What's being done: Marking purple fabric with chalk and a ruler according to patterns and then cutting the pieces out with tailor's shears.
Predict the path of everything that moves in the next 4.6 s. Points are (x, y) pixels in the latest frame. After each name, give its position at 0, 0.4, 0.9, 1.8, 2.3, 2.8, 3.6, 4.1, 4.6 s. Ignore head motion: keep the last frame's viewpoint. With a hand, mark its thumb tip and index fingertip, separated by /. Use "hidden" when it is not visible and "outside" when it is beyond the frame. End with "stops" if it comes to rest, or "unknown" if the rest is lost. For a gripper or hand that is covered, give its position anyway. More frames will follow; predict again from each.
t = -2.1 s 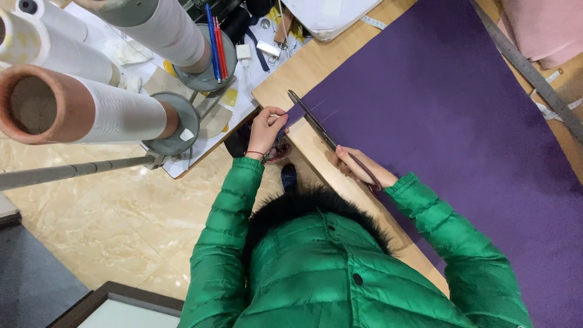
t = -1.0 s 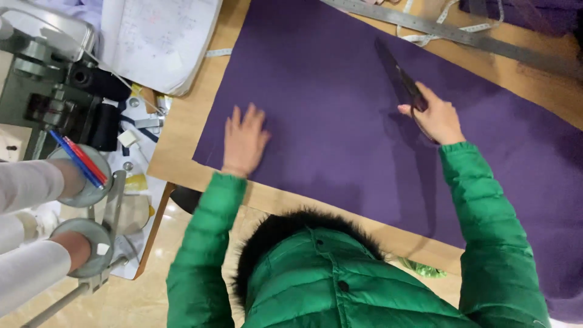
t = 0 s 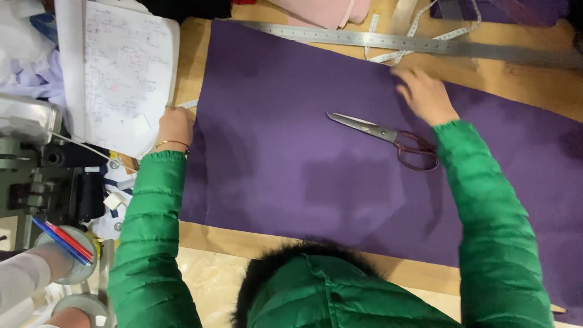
white measuring tape: (410, 41) (376, 40) outside (395, 54) stops
left hand: (191, 120)/(186, 115) (186, 103)/(180, 102) (143, 5)/(154, 5) (279, 123)/(269, 96) (254, 139)/(240, 113) (238, 147)/(225, 122) (331, 187)/(329, 162) (382, 206)/(382, 183) (434, 236)/(437, 211)
right hand: (398, 84)/(391, 68) (381, 32)/(389, 37) outside/(413, 3) (467, 144)/(481, 132) (513, 231)/(536, 232) (504, 235)/(529, 235) (521, 220)/(543, 211) (551, 227)/(577, 218) outside

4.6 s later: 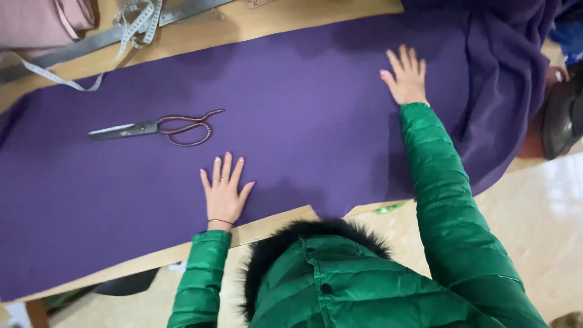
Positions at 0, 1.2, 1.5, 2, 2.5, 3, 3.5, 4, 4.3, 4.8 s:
large purple fabric: (282, 123) (282, 123) (282, 123) (282, 123) (295, 115) (296, 115) (282, 117) stops
left hand: (249, 184)/(238, 159) (401, 203)/(411, 173) (409, 191)/(408, 184) (425, 177)/(424, 176) (416, 163)/(418, 162) (377, 173)/(375, 152) (199, 179)/(166, 174) (136, 206)/(100, 212) (78, 222)/(46, 230) (73, 224)/(38, 232)
right hand: (385, 71)/(392, 49) (459, 167)/(466, 157) (400, 212)/(398, 208) (392, 187)/(391, 174) (403, 170)/(407, 158) (424, 187)/(438, 174) (431, 154)/(426, 151) (411, 136)/(426, 116) (399, 130)/(416, 113) (401, 135)/(420, 121)

